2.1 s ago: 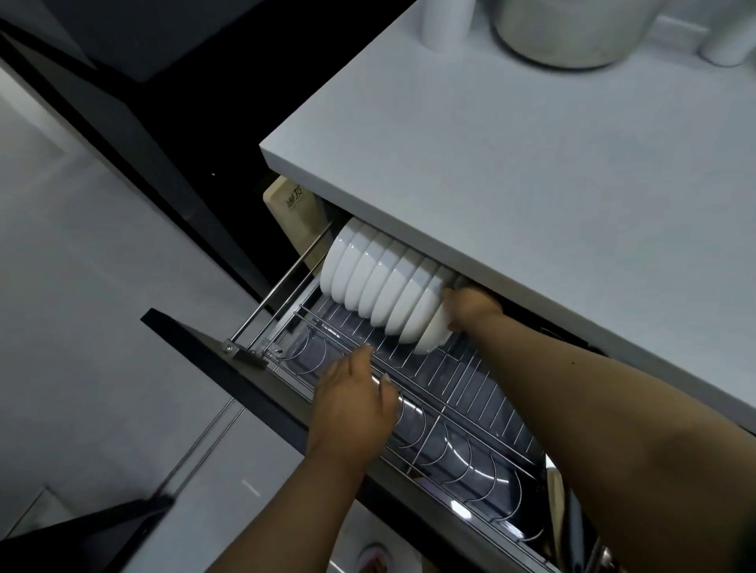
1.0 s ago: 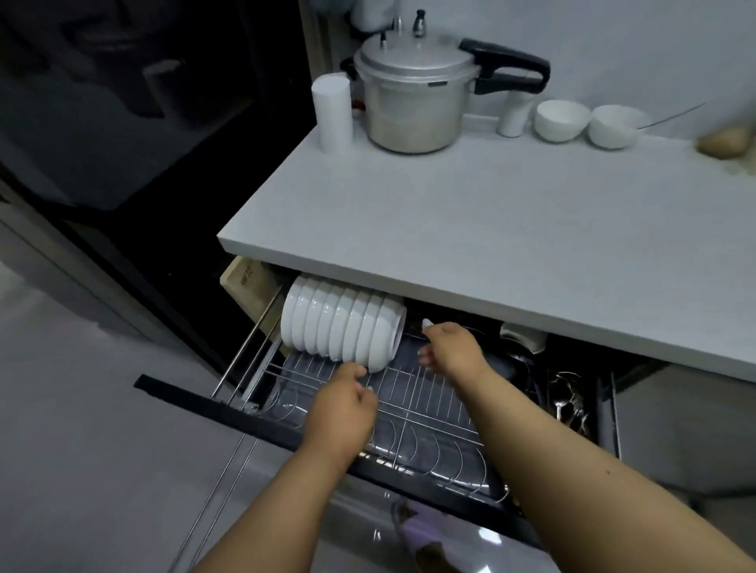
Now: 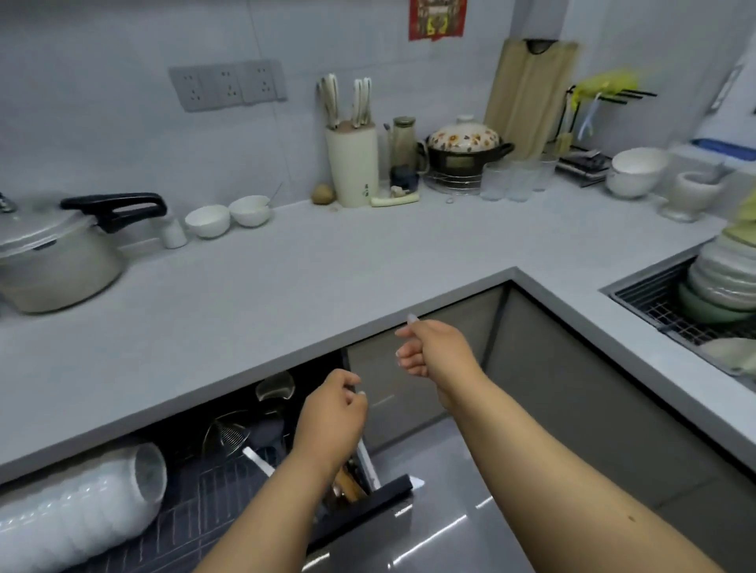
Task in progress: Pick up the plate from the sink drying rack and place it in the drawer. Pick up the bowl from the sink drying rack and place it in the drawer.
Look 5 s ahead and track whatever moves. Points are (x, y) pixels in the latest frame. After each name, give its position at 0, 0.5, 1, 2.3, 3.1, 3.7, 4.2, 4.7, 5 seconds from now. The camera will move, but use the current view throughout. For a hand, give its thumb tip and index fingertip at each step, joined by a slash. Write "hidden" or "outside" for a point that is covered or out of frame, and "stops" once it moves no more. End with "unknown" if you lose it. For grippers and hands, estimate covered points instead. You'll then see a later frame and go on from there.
yellow bowl with orange rim: (744, 228) (744, 228) (744, 228) outside (652, 228) (536, 249) (328, 361) (151, 480) (52, 517)
left hand: (358, 391)/(361, 377) (586, 323)/(588, 315) (677, 301)/(684, 294) (689, 230)/(697, 232) (637, 228)/(636, 238) (502, 243)/(516, 259) (255, 378)/(267, 383) outside outside
right hand: (409, 322)/(397, 335) (648, 274)/(637, 287) outside outside (694, 204)/(684, 227) (555, 235)/(548, 249) (346, 337)/(345, 353) (174, 437)/(188, 449) (84, 469)/(103, 484)

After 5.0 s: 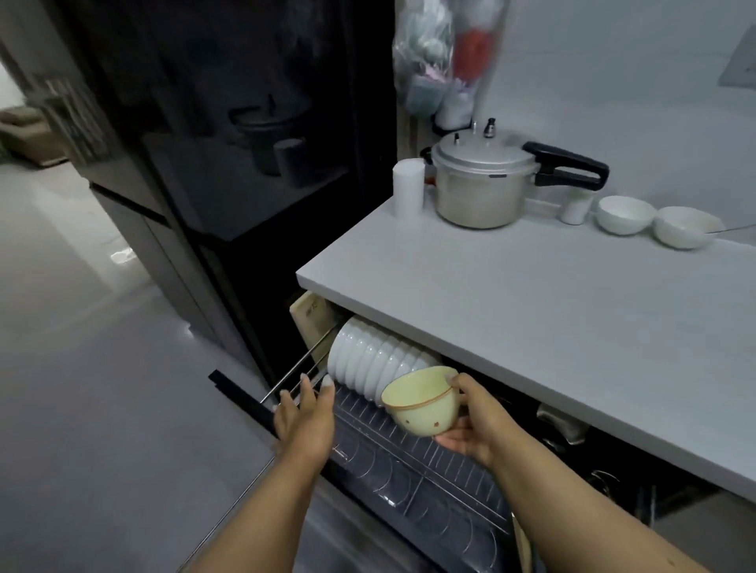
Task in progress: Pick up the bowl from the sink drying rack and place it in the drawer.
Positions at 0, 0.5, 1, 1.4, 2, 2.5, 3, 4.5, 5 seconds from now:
yellow bowl with orange rim: (422, 401) (355, 393) (323, 422) (317, 416) (314, 419) (312, 413) (310, 407) stops
left hand: (325, 379)/(302, 368) (290, 369)/(260, 351) (279, 367)/(259, 345) (282, 371)/(263, 351) (284, 372)/(265, 356) (320, 356)/(316, 343) (442, 368)/(440, 371) unknown
right hand: (446, 380)/(440, 396) (363, 376)/(374, 388) (313, 402)/(341, 414) (295, 394)/(329, 399) (303, 388)/(319, 400) (361, 331)/(360, 339) (529, 356)/(516, 362) unknown

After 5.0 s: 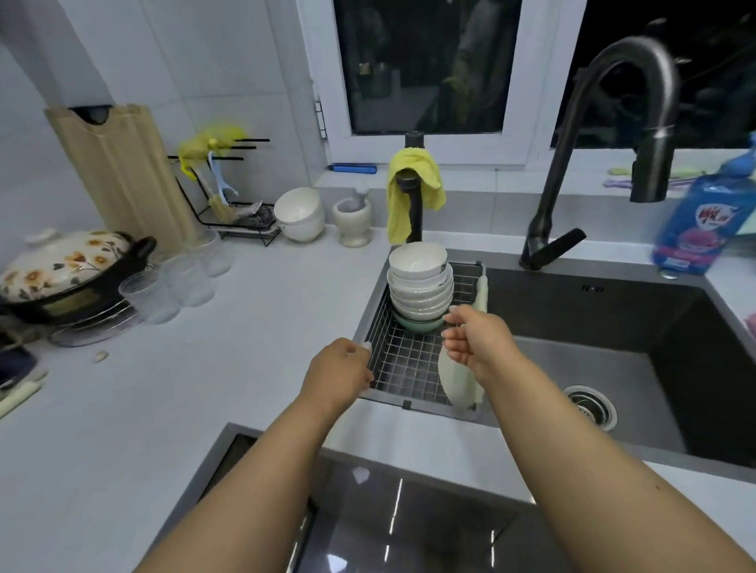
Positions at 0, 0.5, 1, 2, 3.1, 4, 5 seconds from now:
white bowl with cartoon print: (418, 261) (421, 255) (419, 250) (284, 372) hidden hidden hidden
left hand: (365, 343)/(368, 355) (398, 284)/(401, 295) (389, 286)/(392, 295) (231, 378)/(265, 370) unknown
right hand: (451, 314)/(443, 321) (450, 252)/(447, 266) (444, 238)/(446, 241) (296, 326)/(306, 356) unknown

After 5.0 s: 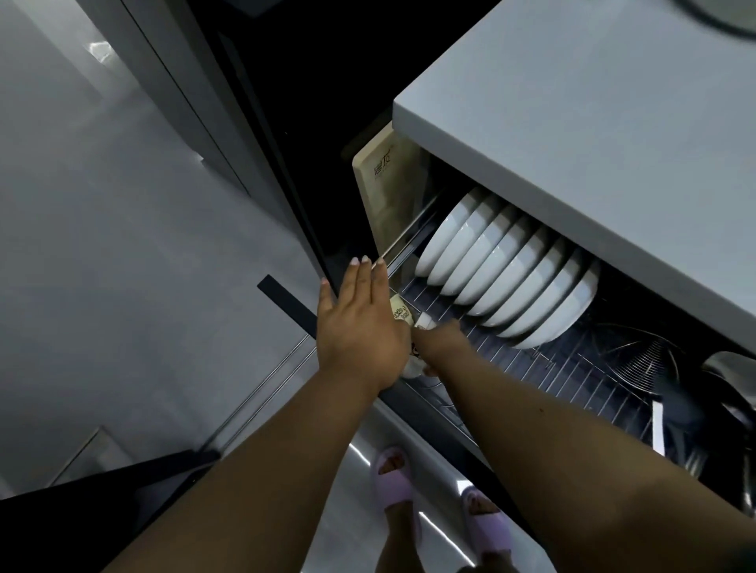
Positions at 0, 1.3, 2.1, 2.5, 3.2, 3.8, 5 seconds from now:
left hand: (395, 311)/(377, 252) (554, 309)/(533, 272) unknown
right hand: (399, 326)/(433, 332) outside/(753, 342) unknown

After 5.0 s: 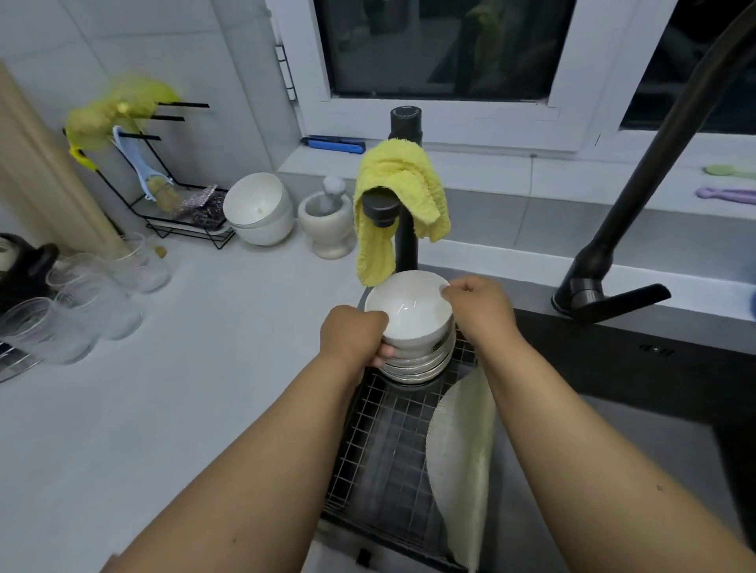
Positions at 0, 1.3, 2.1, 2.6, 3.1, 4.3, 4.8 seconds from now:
plain white bowl: (409, 308) outside hidden hidden hidden hidden hidden
left hand: (376, 328)/(380, 332) outside unknown
right hand: (443, 283)/(439, 290) outside unknown

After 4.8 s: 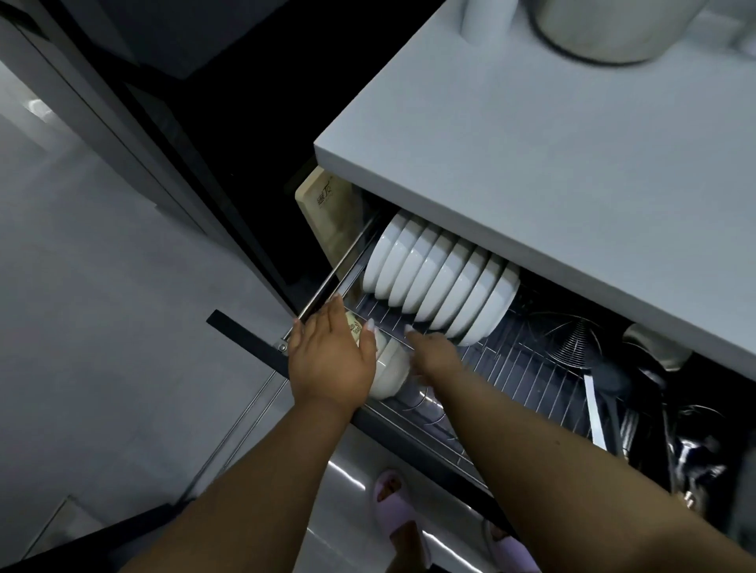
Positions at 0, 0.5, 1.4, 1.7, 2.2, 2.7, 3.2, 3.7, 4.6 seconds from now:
left hand: (368, 323)/(334, 297) (394, 335)/(377, 315) outside outside outside unknown
right hand: (403, 324)/(402, 351) (502, 308)/(491, 323) outside outside unknown

